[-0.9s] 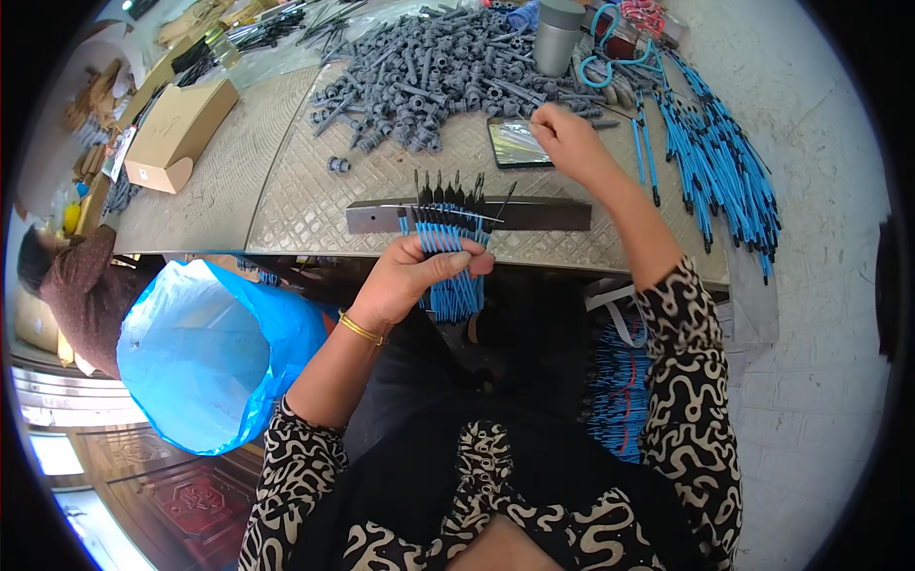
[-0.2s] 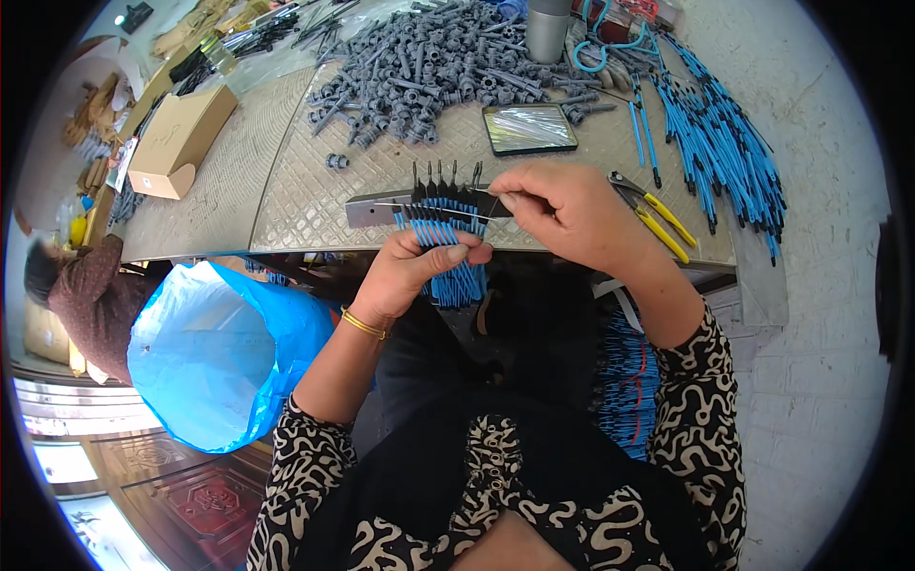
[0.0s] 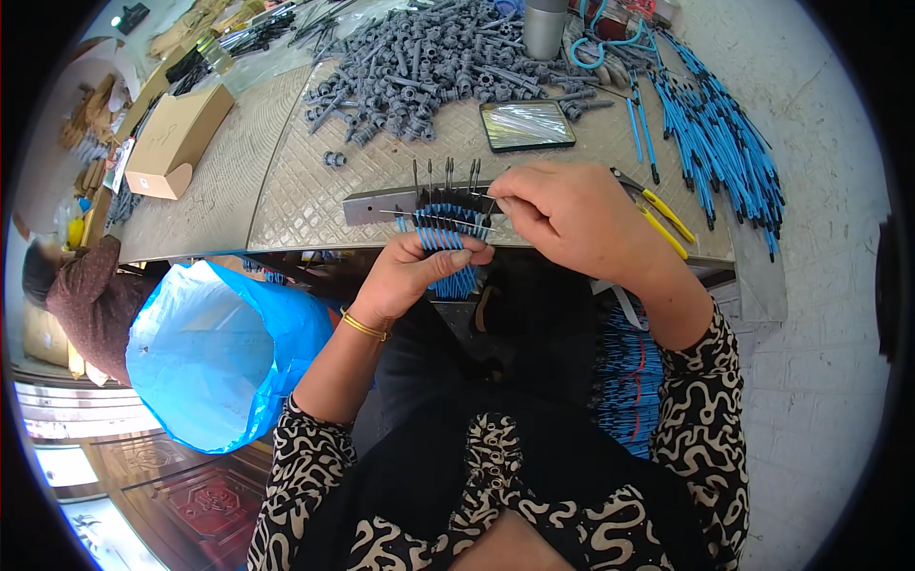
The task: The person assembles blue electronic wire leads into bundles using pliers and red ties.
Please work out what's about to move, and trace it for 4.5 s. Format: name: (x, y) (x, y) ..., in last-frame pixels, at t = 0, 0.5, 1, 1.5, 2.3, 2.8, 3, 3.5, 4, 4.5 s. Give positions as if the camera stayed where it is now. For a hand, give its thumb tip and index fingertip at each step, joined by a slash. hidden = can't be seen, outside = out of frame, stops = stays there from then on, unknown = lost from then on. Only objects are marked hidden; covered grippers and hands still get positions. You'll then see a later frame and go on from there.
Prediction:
left hand: (465, 256)/(481, 245) (467, 262)/(482, 252) (470, 268)/(486, 255) (472, 271)/(489, 259) (473, 273)/(490, 261) (474, 277)/(490, 268) (473, 278)/(490, 266) (467, 268)/(477, 251) (467, 276)/(479, 261) (470, 276)/(484, 261)
right hand: (514, 201)/(504, 189) (503, 215)/(495, 206) (488, 215)/(471, 193) (487, 219)/(467, 193) (490, 222)/(469, 200) (484, 224)/(463, 207) (476, 220)/(456, 202) (476, 216)/(449, 199) (464, 221)/(450, 213) (426, 209)/(428, 199)

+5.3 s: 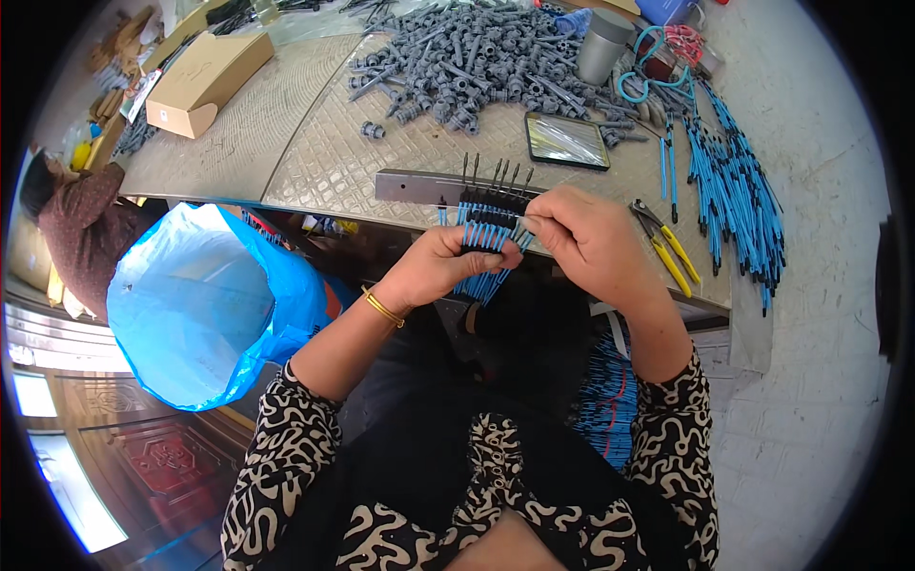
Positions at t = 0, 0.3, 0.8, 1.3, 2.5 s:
bundle of blue leads with black tips: (488, 237) (480, 234) (492, 201) (501, 204) hidden
thin metal pin: (502, 210) (491, 200) (497, 169) (521, 167) hidden
thin metal pin: hidden hidden hidden (574, 121) (581, 174)
left hand: (495, 261)/(511, 250) (492, 256)/(508, 245) (502, 227)/(518, 216) (512, 225)/(526, 216) unknown
right hand: (534, 225)/(539, 215) (569, 163)/(569, 160) (573, 122)/(578, 122) (584, 127)/(584, 125) (597, 183)/(585, 172)

